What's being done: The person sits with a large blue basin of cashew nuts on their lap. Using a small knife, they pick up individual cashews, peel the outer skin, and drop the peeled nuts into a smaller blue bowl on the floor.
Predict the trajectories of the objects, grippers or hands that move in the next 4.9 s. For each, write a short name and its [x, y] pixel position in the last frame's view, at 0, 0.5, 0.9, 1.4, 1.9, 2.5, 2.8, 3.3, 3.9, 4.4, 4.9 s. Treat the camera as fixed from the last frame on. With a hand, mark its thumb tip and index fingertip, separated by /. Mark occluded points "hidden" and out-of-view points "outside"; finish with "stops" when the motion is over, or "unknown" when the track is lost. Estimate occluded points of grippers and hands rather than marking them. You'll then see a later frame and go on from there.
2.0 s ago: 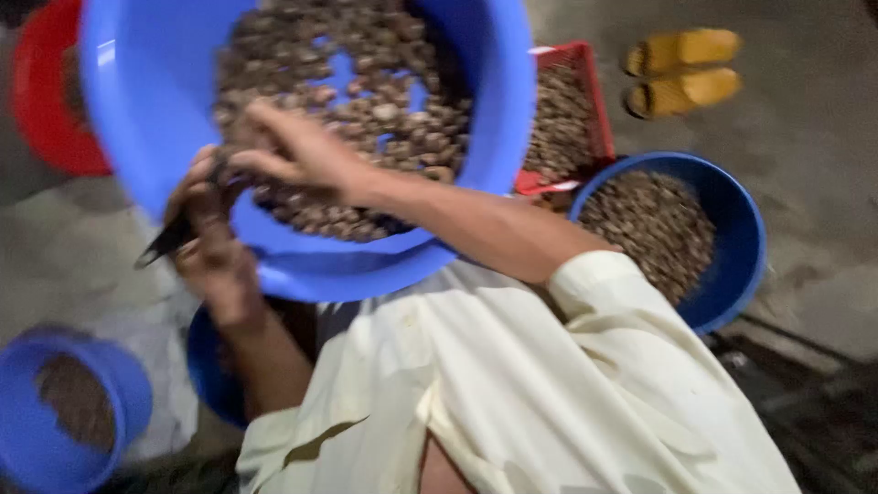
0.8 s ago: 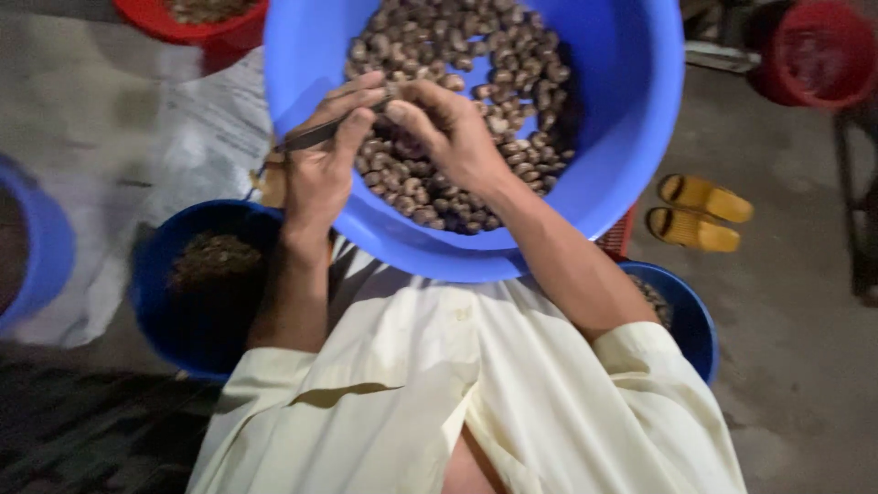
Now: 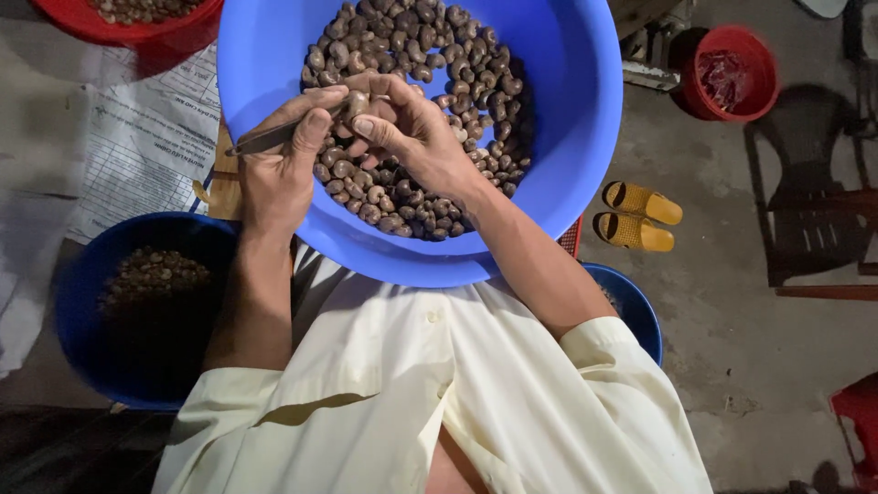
small dark knife: [279, 134] [280, 139] [280, 137] [295, 135] [308, 131] [316, 135] [318, 135] [320, 136] [300, 134] [305, 137] [294, 137]
left hand: [320, 111]/[337, 98] [321, 117]/[339, 104] [322, 115]/[342, 103] [335, 121]/[351, 107] [348, 117]/[363, 104] [356, 126]/[370, 111] [357, 126]/[370, 111] [361, 126]/[373, 113] [334, 117]/[354, 101] [340, 122]/[361, 105] [330, 119]/[352, 104]
right hand: [360, 122]/[348, 86] [359, 123]/[349, 86] [371, 124]/[363, 94] [654, 182]/[658, 180] [611, 266]/[614, 268] [469, 138]/[463, 116] [458, 128]/[449, 100] [429, 135]/[452, 115] [370, 106]/[363, 87] [373, 118]/[364, 85] [366, 125]/[365, 95]

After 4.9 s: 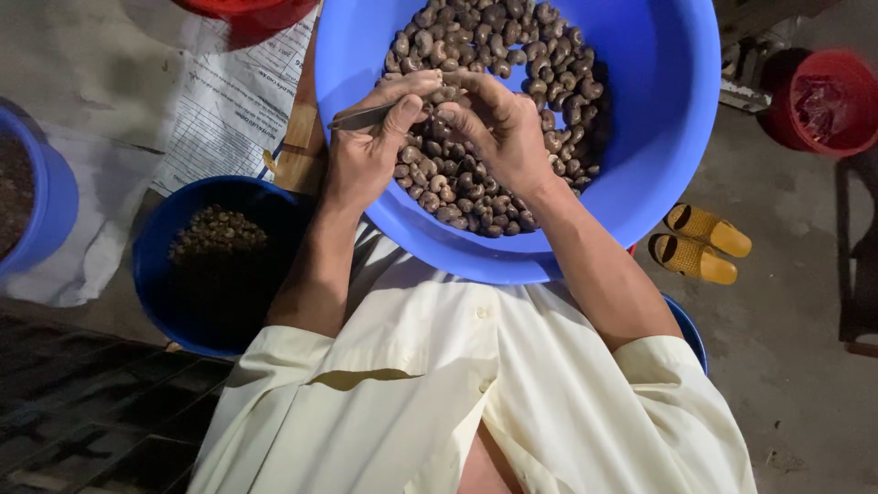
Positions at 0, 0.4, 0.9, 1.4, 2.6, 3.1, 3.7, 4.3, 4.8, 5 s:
left hand: [413, 100]/[435, 88] [420, 103]/[440, 94] [416, 98]/[435, 88] [419, 100]/[438, 89] [431, 107]/[445, 99] [428, 107]/[443, 99] [431, 108]/[444, 98] [426, 104]/[442, 97] [429, 107]/[444, 98] [434, 110]/[447, 98]
right hand: [443, 111]/[446, 82] [447, 107]/[452, 81] [447, 107]/[451, 81] [444, 109]/[451, 88] [444, 122]/[455, 97] [443, 124]/[451, 95] [444, 122]/[451, 97] stops

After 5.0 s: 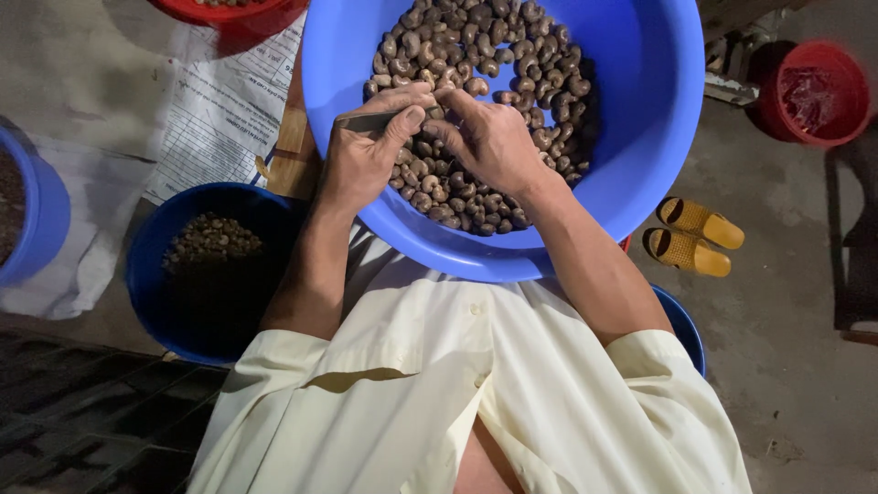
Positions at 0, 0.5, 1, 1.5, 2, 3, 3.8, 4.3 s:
cashew nut: [434, 113] [434, 108] [437, 102] [443, 95] [459, 92] hidden hidden hidden
right hand: [431, 126]/[438, 103] [433, 120]/[433, 112] [435, 114]/[429, 133] [444, 107]/[432, 127] [462, 101]/[458, 107] [631, 307]/[628, 311] [470, 156]/[458, 119] [475, 161]/[480, 145]

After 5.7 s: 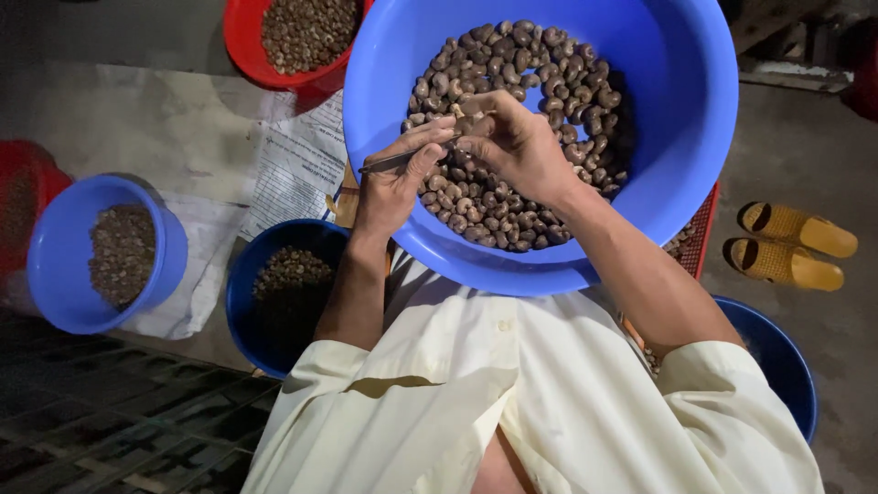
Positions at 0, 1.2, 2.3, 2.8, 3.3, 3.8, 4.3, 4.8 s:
right hand: [460, 144]/[466, 114] [466, 142]/[457, 118] [461, 154]/[452, 106] [459, 156]/[452, 102] [460, 149]/[451, 102] [460, 155]/[448, 110] [463, 141]/[433, 130] [469, 146]/[444, 120]

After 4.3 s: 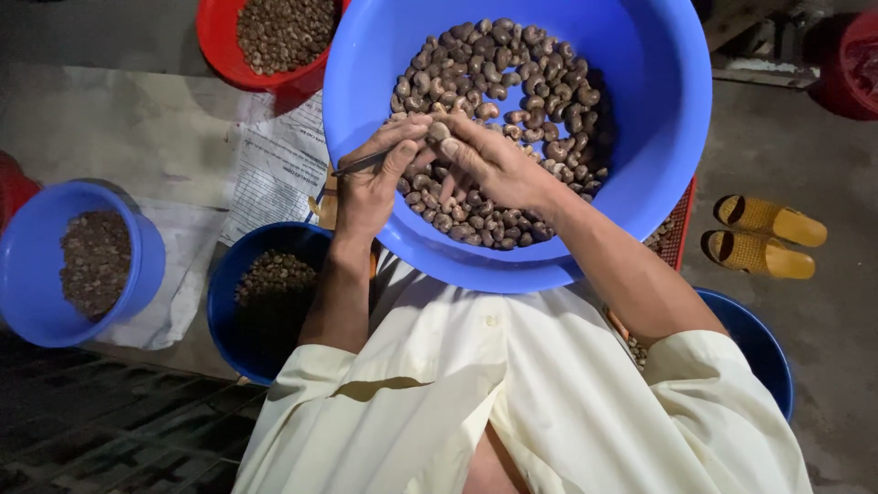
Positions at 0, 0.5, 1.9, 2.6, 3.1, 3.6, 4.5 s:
small dark knife: [370, 161] [374, 163] [390, 149] [395, 153] [399, 154] [391, 153] [384, 159]
left hand: [409, 139]/[424, 125] [410, 145]/[425, 128] [419, 139]/[432, 125] [427, 144]/[441, 131] [436, 141]/[450, 137] [422, 135]/[433, 126] [423, 142]/[435, 128]
right hand: [445, 140]/[415, 129] [451, 145]/[425, 119] [678, 333]/[677, 337] [548, 151]/[537, 126] [519, 166]/[520, 149] [442, 139]/[441, 117] [440, 146]/[430, 112]

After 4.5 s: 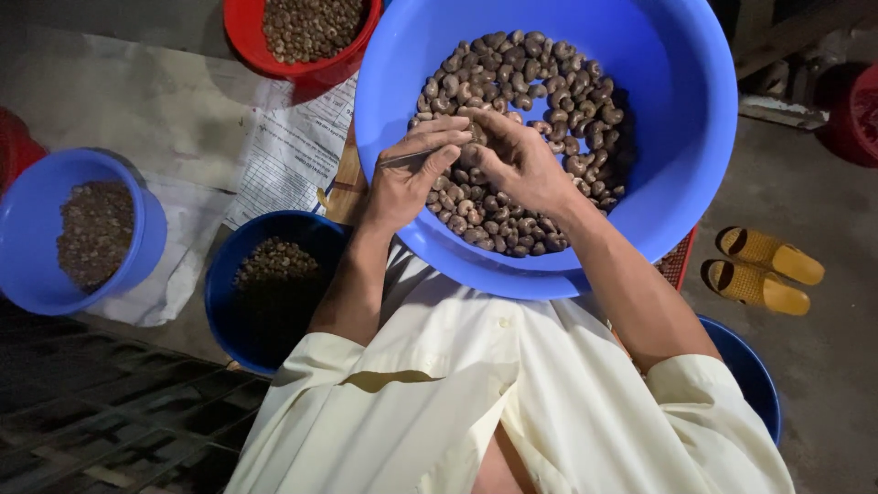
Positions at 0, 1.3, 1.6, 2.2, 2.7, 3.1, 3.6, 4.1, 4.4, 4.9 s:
left hand: [455, 145]/[468, 133] [454, 138]/[464, 128] [450, 136]/[463, 125] [442, 131]/[459, 118] [445, 142]/[456, 130] [440, 139]/[457, 128] [444, 133]/[458, 124] [441, 134]/[459, 120] [446, 136]/[460, 122] [459, 139]/[472, 133]
right hand: [469, 151]/[463, 116] [469, 151]/[462, 116] [476, 139]/[456, 121] [480, 132]/[452, 129] [474, 136]/[450, 134] [480, 137]/[452, 118] [476, 135]/[447, 129] [475, 138]/[448, 131] [473, 142]/[449, 128] [496, 145]/[496, 119]

